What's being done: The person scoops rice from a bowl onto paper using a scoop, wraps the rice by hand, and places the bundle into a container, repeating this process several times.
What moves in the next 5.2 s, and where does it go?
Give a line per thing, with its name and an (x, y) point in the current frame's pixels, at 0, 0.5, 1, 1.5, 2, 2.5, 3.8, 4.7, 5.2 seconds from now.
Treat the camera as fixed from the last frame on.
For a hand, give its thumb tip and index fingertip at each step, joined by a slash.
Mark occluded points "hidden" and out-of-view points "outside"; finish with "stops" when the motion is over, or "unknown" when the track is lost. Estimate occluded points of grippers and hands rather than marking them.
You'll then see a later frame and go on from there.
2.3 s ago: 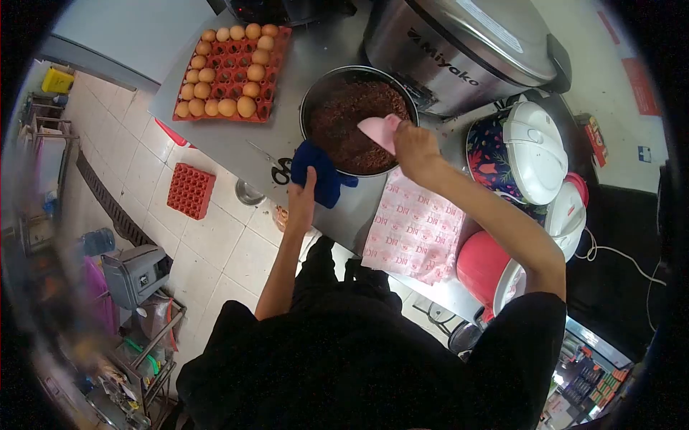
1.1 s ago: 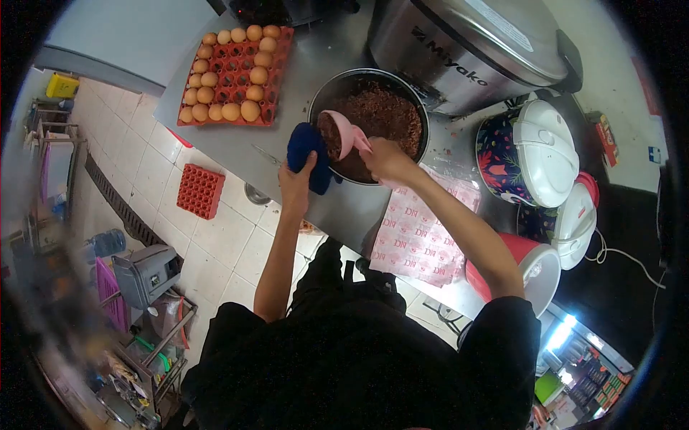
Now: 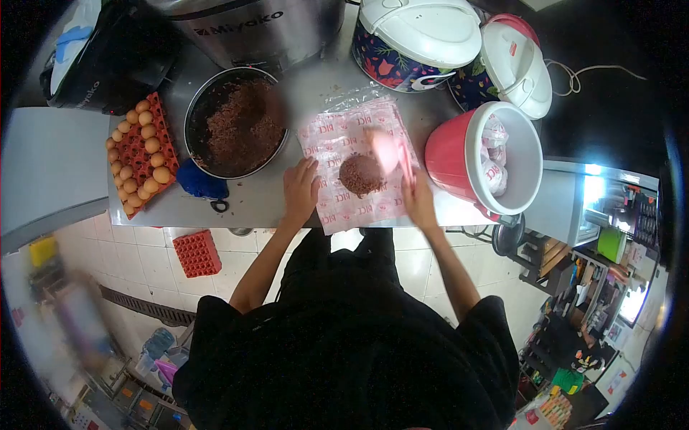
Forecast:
pink plastic rice scoop: (391, 153) (323, 88) stops
pink printed rice wrapper: (357, 172) (356, 174) (360, 175) (361, 176) (371, 194) (365, 189) (360, 173) (349, 163) (505, 159)
left hand: (319, 180)/(316, 162) (337, 142)/(338, 130) (350, 141)/(346, 117) (364, 138)/(366, 112) (371, 193)/(369, 189) (353, 179)/(347, 175) (340, 173)/(343, 163) (332, 145)/(352, 147) (358, 169)/(368, 157)
right hand: (403, 182)/(408, 166) (382, 125)/(397, 122) (389, 143)/(396, 132) (410, 181)/(413, 161) (390, 191)/(387, 184) (386, 174)/(392, 160) (379, 160)/(374, 152) (353, 161)/(373, 153) (510, 151)/(516, 139)

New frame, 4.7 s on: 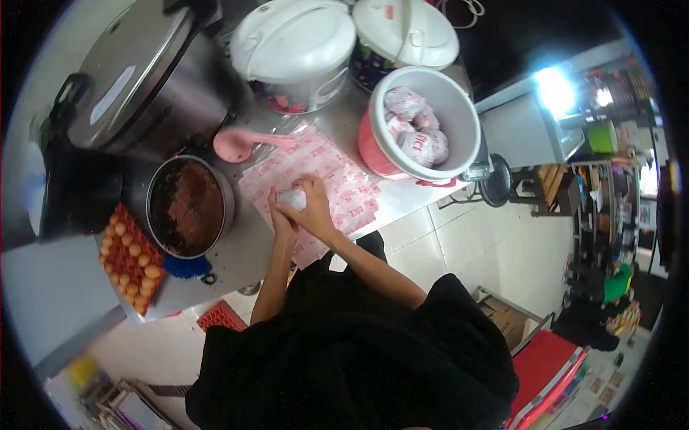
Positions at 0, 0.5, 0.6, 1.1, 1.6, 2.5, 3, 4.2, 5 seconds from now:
pink plastic rice scoop: (245, 143) (245, 143) (245, 143) (241, 141) (172, 196) (197, 229) (203, 217) (260, 162) (326, 167)
blue cloth: (185, 266) (185, 266) (185, 266) (185, 266) (182, 258) (193, 254) (213, 255) (170, 256) (170, 256)
round metal pot of red rice: (188, 206) (188, 206) (188, 206) (188, 206) (188, 206) (196, 204) (202, 202) (190, 206) (190, 206)
pink printed rice wrapper: (292, 199) (435, 122) (433, 124) hidden hidden hidden hidden hidden hidden
pink printed rice wrapper: (318, 188) (318, 188) (318, 188) (291, 203) (259, 233) (259, 233) (259, 233) (295, 204) (304, 200)
left hand: (268, 192)/(288, 184) (302, 200)/(305, 186) (308, 201)/(313, 186) (335, 204)/(324, 174) (189, 270)/(172, 273) (173, 259)/(181, 253) (192, 258)/(196, 254) (317, 219)/(308, 204) (296, 240)/(294, 228)
right hand: (285, 199)/(300, 183) (428, 112)/(432, 97) (421, 121)/(431, 101) (255, 138)/(263, 125) (184, 187)/(180, 181) (204, 227)/(202, 221) (207, 212)/(201, 205) (277, 173)/(279, 175) (345, 194)/(347, 174)

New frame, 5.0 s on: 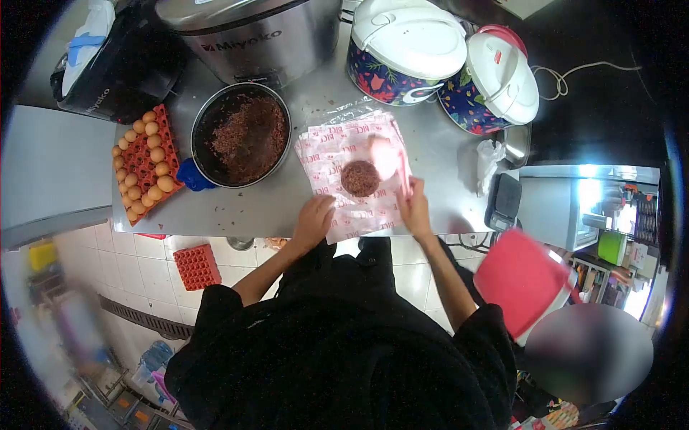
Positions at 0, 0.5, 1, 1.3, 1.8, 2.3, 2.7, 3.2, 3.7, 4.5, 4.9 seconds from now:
pink plastic rice scoop: (390, 159) (336, 101) (336, 101) (336, 101) (336, 101) (336, 101) (336, 101) (336, 101) (336, 101) (332, 100) (254, 120)
blue cloth: (193, 175) (193, 175) (193, 175) (193, 175) (193, 175) (193, 175) (193, 175) (193, 175) (193, 175) (194, 169) (239, 192)
pink printed rice wrapper: (356, 180) (357, 181) (359, 188) (358, 182) (367, 195) (363, 191) (365, 193) (364, 180) (359, 162) (312, 145) (312, 145)
left hand: (332, 213)/(335, 201) (338, 151)/(337, 137) (346, 145)/(346, 133) (356, 139)/(345, 127) (375, 197)/(373, 193) (342, 175)/(339, 170) (343, 201)/(343, 190) (355, 189)/(358, 174) (346, 159)/(352, 152) (202, 178)/(189, 164) (240, 189)/(224, 191)
right hand: (399, 191)/(407, 174) (387, 145)/(400, 144) (412, 181)/(414, 158) (408, 198)/(405, 190) (382, 187)/(376, 177) (384, 167)/(384, 155) (392, 193)/(386, 180) (375, 177)/(378, 171) (358, 154)/(369, 152) (357, 112)/(362, 100) (279, 117)/(278, 110)

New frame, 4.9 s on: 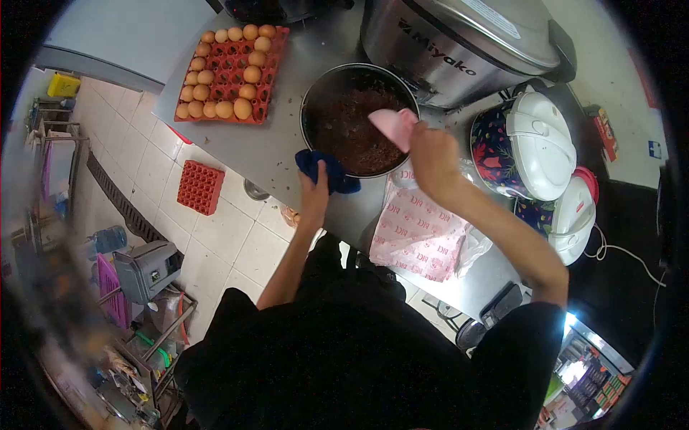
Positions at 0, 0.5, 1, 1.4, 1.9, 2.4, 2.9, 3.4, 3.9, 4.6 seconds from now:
pink plastic rice scoop: (395, 126) (342, 135) (371, 106) (328, 129) (389, 111) (457, 215) (432, 229) (348, 112) stops
blue cloth: (326, 172) (326, 170) (306, 156) (310, 158) (275, 125) (277, 134) stops
left hand: (329, 170)/(307, 159) (324, 160)/(320, 155) (303, 150)/(298, 143) (310, 153)/(308, 147) (286, 134)/(275, 133) (419, 284)/(434, 267) (398, 266)/(400, 260) (423, 195)/(437, 186) (450, 193)/(458, 187) (453, 200)/(459, 197)
right hand: (422, 144)/(424, 136) (362, 143)/(368, 145) (388, 125)/(390, 117) (352, 153)/(355, 149) (417, 139)/(410, 147) (475, 247)/(464, 245) (438, 267)/(450, 254) (453, 183)/(462, 175) (474, 216)/(480, 211) (458, 214)/(463, 213)

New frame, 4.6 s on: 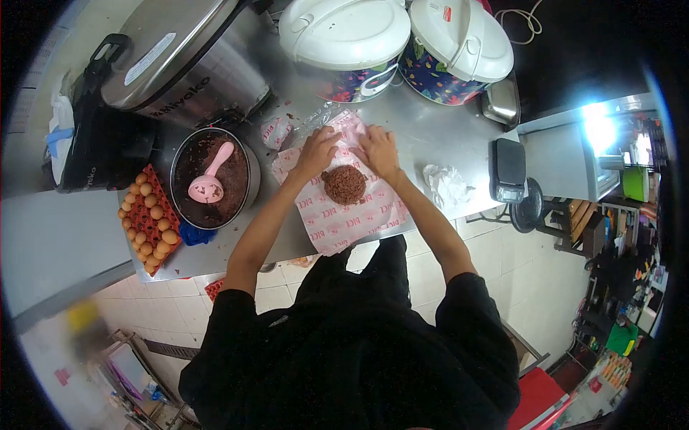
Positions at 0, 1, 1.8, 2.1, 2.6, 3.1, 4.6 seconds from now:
pink printed rice wrapper: (344, 188) (342, 189) (344, 194) (339, 190) (341, 190) (352, 203) (363, 201)
left hand: (337, 147)/(338, 139) (325, 148)/(321, 146) (324, 145)/(322, 140) (345, 141)/(327, 133) (326, 160)/(324, 157) (349, 197)/(344, 192) (350, 212)/(353, 188)
right hand: (354, 151)/(360, 144) (392, 189)/(391, 166) (384, 176)/(384, 180) (390, 177)/(388, 156) (387, 204)/(380, 194) (359, 189)/(354, 180) (360, 174)/(347, 182)

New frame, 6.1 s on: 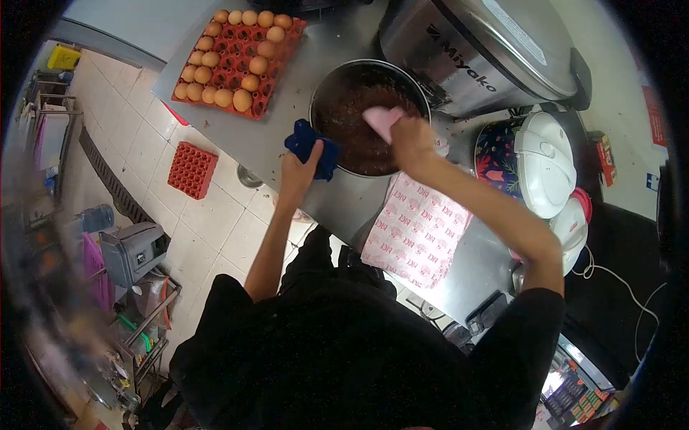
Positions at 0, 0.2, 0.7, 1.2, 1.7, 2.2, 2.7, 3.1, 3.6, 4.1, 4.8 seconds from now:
pink plastic rice scoop: (384, 121) (355, 145) (360, 112) (389, 141) (367, 114) (374, 140) (374, 114) (394, 120) (365, 124) (454, 194) (452, 231)
blue cloth: (312, 147) (318, 146) (318, 141) (327, 125) (333, 137) (319, 134) (335, 138) (336, 128) (341, 139) (286, 131) (305, 160)
round metal pot of red rice: (370, 118) (377, 126) (380, 130) (387, 131) (389, 134) (378, 128) (391, 136) (391, 130) (392, 132) (365, 126) (365, 126)
left hand: (318, 143)/(318, 150) (328, 143)/(322, 146) (328, 140)/(323, 140) (340, 138)/(331, 127) (344, 145)/(337, 138) (330, 137)/(326, 137) (347, 146)/(338, 138) (343, 133)/(339, 127) (345, 144)/(341, 134) (291, 129)/(271, 118) (403, 290)/(417, 280)
right hand: (406, 133)/(408, 131) (381, 156)/(383, 153) (390, 124)/(388, 107) (415, 162)/(415, 149) (381, 140)/(383, 145) (388, 168)/(395, 159) (386, 146)/(383, 150) (412, 154)/(420, 139) (376, 156)/(379, 156) (462, 235)/(455, 221) (448, 264)/(458, 250)

